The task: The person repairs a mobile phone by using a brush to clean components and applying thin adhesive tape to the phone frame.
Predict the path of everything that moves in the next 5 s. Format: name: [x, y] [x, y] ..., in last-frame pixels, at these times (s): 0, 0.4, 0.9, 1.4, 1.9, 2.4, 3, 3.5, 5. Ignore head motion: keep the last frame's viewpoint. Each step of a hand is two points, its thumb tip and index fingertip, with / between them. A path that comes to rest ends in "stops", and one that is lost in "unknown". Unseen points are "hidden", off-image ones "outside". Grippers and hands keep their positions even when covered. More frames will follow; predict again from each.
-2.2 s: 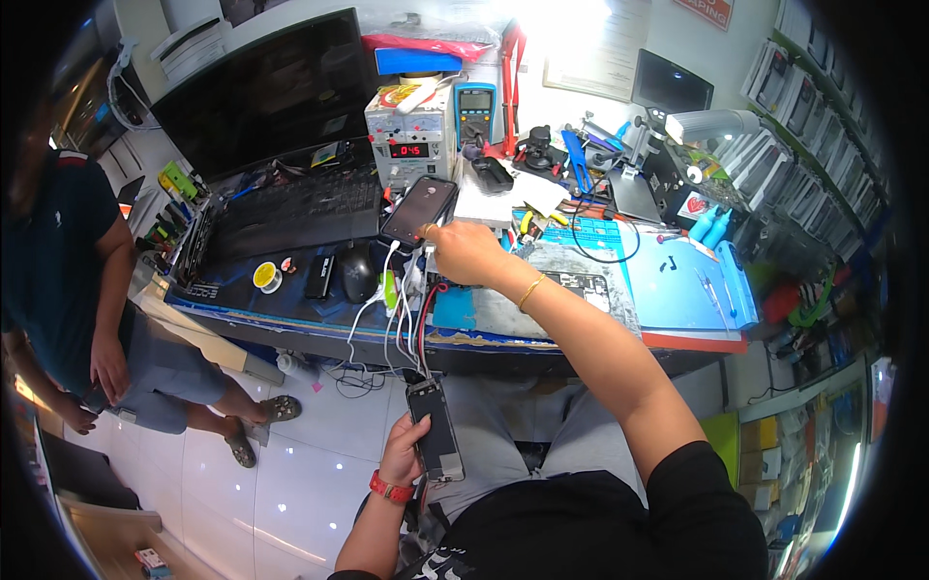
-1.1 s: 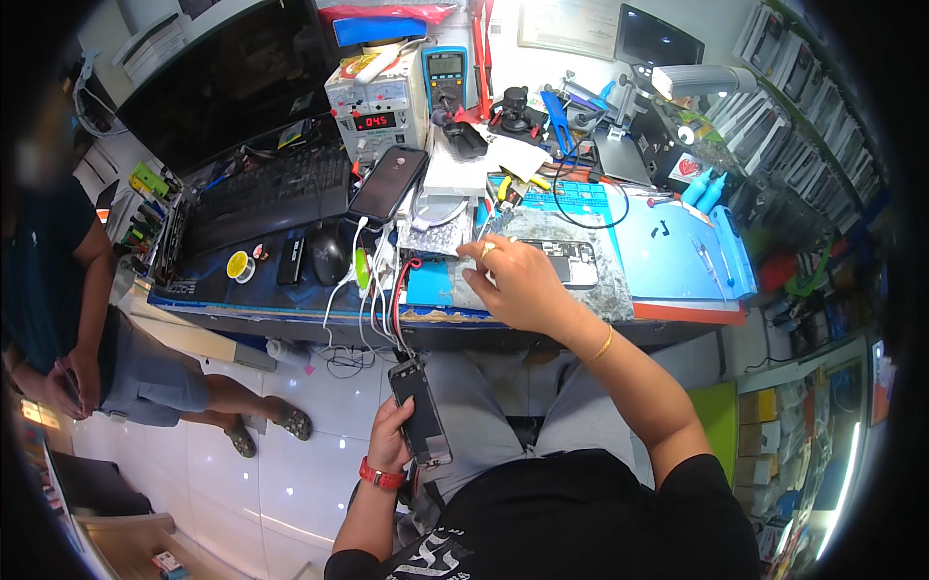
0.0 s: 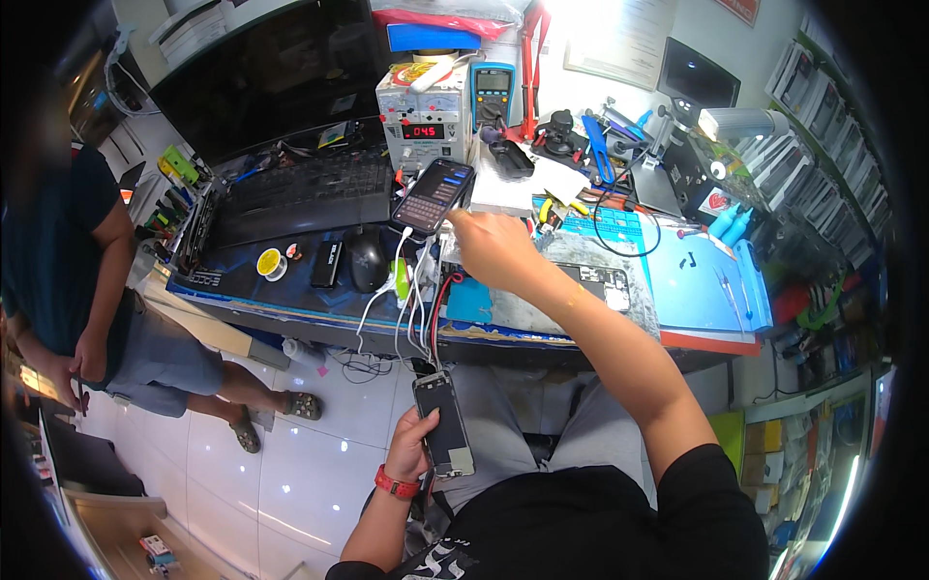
black phone screen assembly: [444, 425] [454, 416] [578, 304] [588, 282] [592, 280] [590, 295] [652, 307] [660, 300] [648, 303]
left hand: [434, 412]/[443, 398] [453, 404]/[457, 397] [587, 308]/[562, 301] [603, 279]/[590, 280] [600, 270]/[600, 259] [588, 287]/[586, 280] [663, 304]/[650, 293] [670, 297]/[665, 277] [401, 18]/[393, 40]
right hand: [468, 242]/[461, 228] [597, 339]/[594, 322] [658, 325]/[661, 302] [641, 293]/[653, 257] [608, 301]/[606, 290] [608, 311]/[606, 301] [672, 364]/[672, 351] [686, 423]/[687, 414] [553, 104]/[555, 108]

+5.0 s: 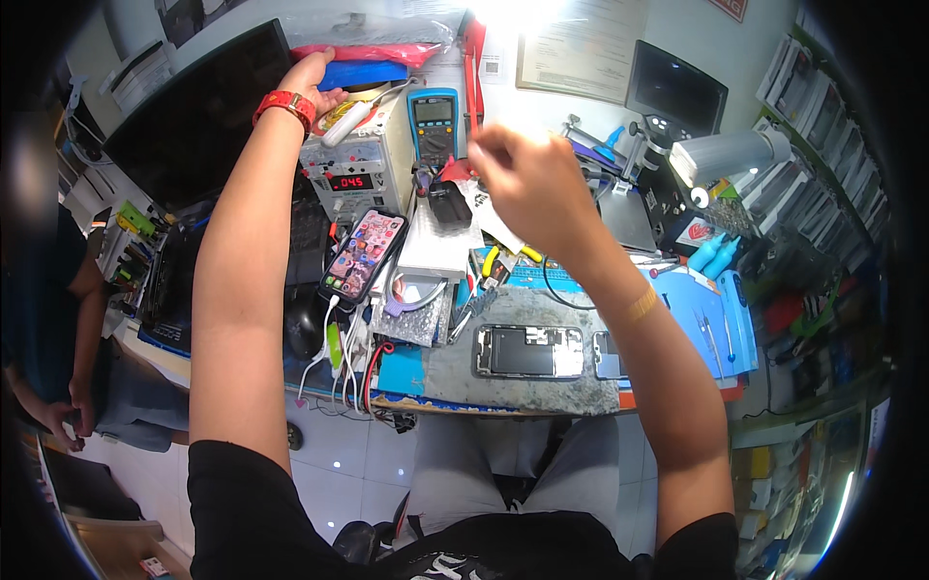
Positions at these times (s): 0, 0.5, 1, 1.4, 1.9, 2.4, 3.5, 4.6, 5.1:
blue box with red plastic bag: [363, 70] [365, 64] [370, 49] [368, 43] [369, 43] [372, 42] [370, 64] [363, 82] [363, 82]
roll of cream tape with green core: hidden [360, 85] [360, 85] [360, 85] [352, 82] [350, 79] [410, 87] [499, 469] [517, 486]
left hand: [333, 47]/[329, 71] [326, 47]/[331, 52] [321, 33]/[334, 33] [321, 30]/[338, 24] [321, 30]/[339, 25] [323, 31]/[337, 28] [328, 43]/[336, 56] [467, 452]/[483, 424] [529, 520]/[524, 493]
right hand: [476, 151]/[480, 154] [412, 80]/[420, 82] [407, 76]/[405, 73] [372, 94]/[378, 80] [364, 99]/[372, 95] [364, 76]/[373, 69] [427, 87]/[456, 92] [527, 463]/[509, 468] [531, 514]/[522, 504]

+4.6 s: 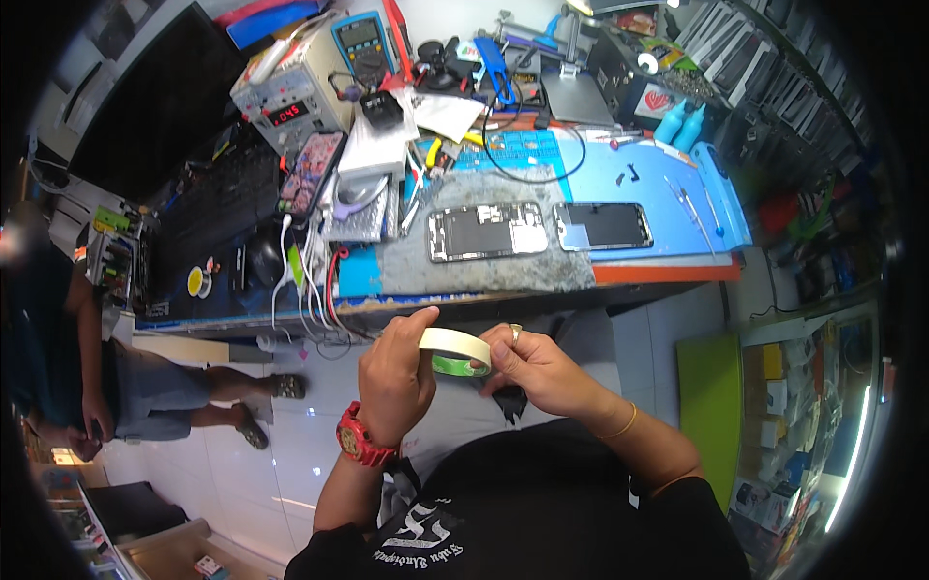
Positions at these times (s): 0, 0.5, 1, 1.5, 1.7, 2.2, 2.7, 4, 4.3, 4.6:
roll of cream tape with green core: [454, 352] [491, 379] [472, 383] [480, 382] [482, 384] [479, 380] stops
left hand: [429, 345]/[432, 306] [511, 418]/[500, 386] [500, 409]/[494, 402] [500, 411]/[495, 403] [499, 408]/[497, 401] [497, 405]/[497, 401] [493, 403]/[495, 397] [491, 403]/[493, 387] stops
right hand: [491, 347]/[476, 357] [511, 410]/[500, 399] [516, 417]/[514, 411] [514, 404]/[515, 402] [517, 403]/[513, 403] [514, 404]/[508, 404] [511, 400]/[505, 402] stops

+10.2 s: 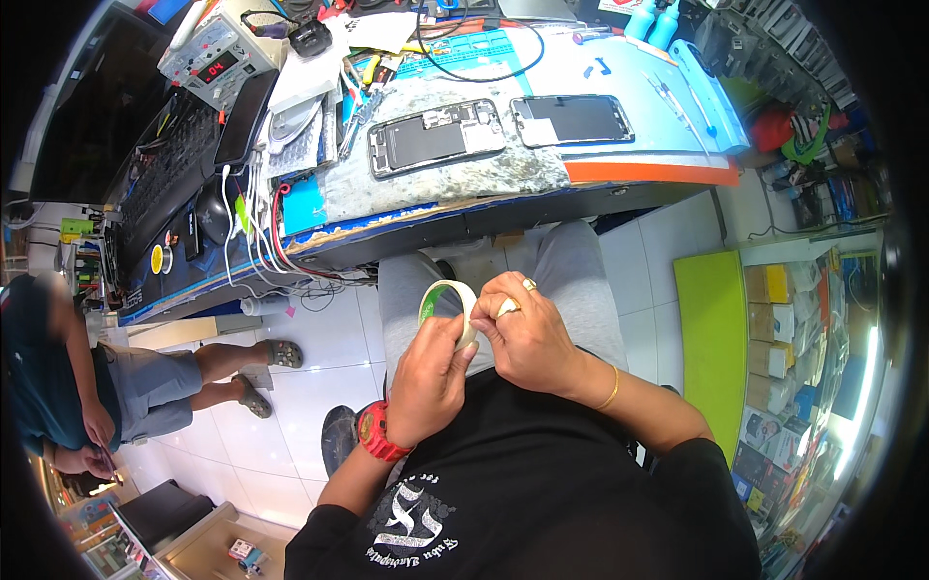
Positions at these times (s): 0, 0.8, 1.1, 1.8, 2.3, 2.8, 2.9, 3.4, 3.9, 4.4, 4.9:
roll of cream tape with green core: [447, 313] [457, 319] [452, 320] [446, 317] [461, 324] [467, 309] [448, 302] [448, 329] [444, 339] [461, 353] [460, 361]
silver craft knife: [685, 116] [685, 116] [685, 116] [692, 116] [678, 214] [608, 268] [592, 278] [577, 248] [532, 312] [494, 301] [484, 301]
left hand: [473, 345]/[473, 317] [468, 346]/[468, 336] [458, 342]/[464, 334] [450, 338]/[427, 293] [453, 337]/[450, 298] [437, 327]/[445, 302] [427, 324]/[434, 298] [448, 337]/[431, 289] [412, 326]/[433, 310] [428, 334]/[452, 323] [434, 335]/[461, 329]
right hand: [479, 319]/[487, 317] [497, 303]/[494, 290] [585, 246]/[587, 239] [705, 133]/[705, 129] [701, 230]/[676, 190] [608, 288]/[608, 266] [600, 293]/[602, 265] [606, 226]/[593, 218] [529, 315]/[524, 300] [484, 309]/[481, 310] [477, 307]/[476, 309]

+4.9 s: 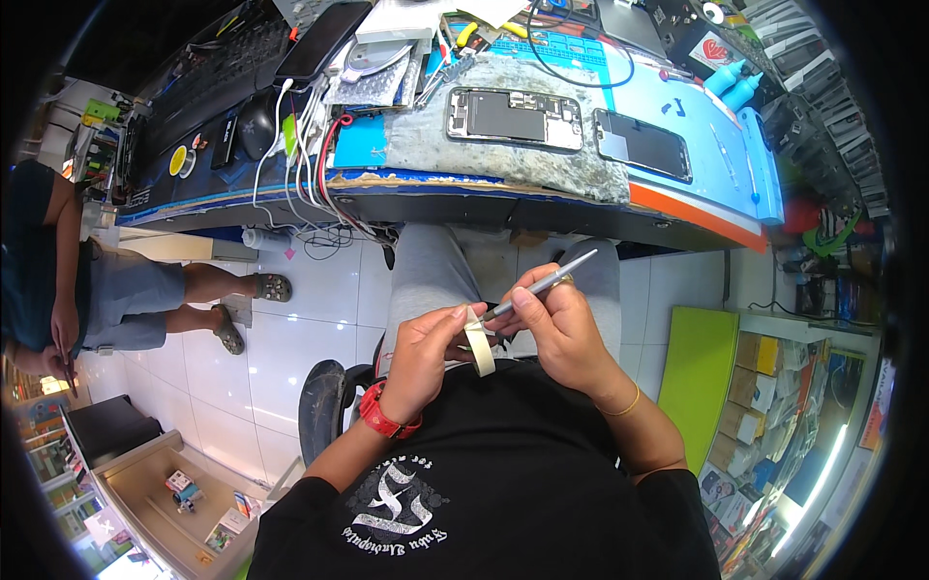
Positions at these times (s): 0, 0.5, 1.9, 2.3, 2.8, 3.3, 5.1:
roll of cream tape with green core: [478, 342] [478, 345] [484, 325] [488, 321] [494, 332] [499, 314] hidden
silver craft knife: [539, 286] [539, 286] [735, 158] stops
small piece of tape: hidden hidden hidden [497, 304] [558, 269] [539, 283] [683, 155]
left hand: [459, 310]/[484, 310] [462, 310]/[486, 313] [499, 347]/[483, 285] [500, 344]/[489, 284] [499, 348]/[495, 300] [520, 306]/[515, 289] [661, 233]/[666, 187]
right hand: [518, 291]/[512, 294] [520, 290]/[514, 295] [580, 263]/[587, 244] [505, 313]/[508, 308] [563, 266]/[556, 270] [555, 283]/[542, 282] [693, 151]/[693, 154]

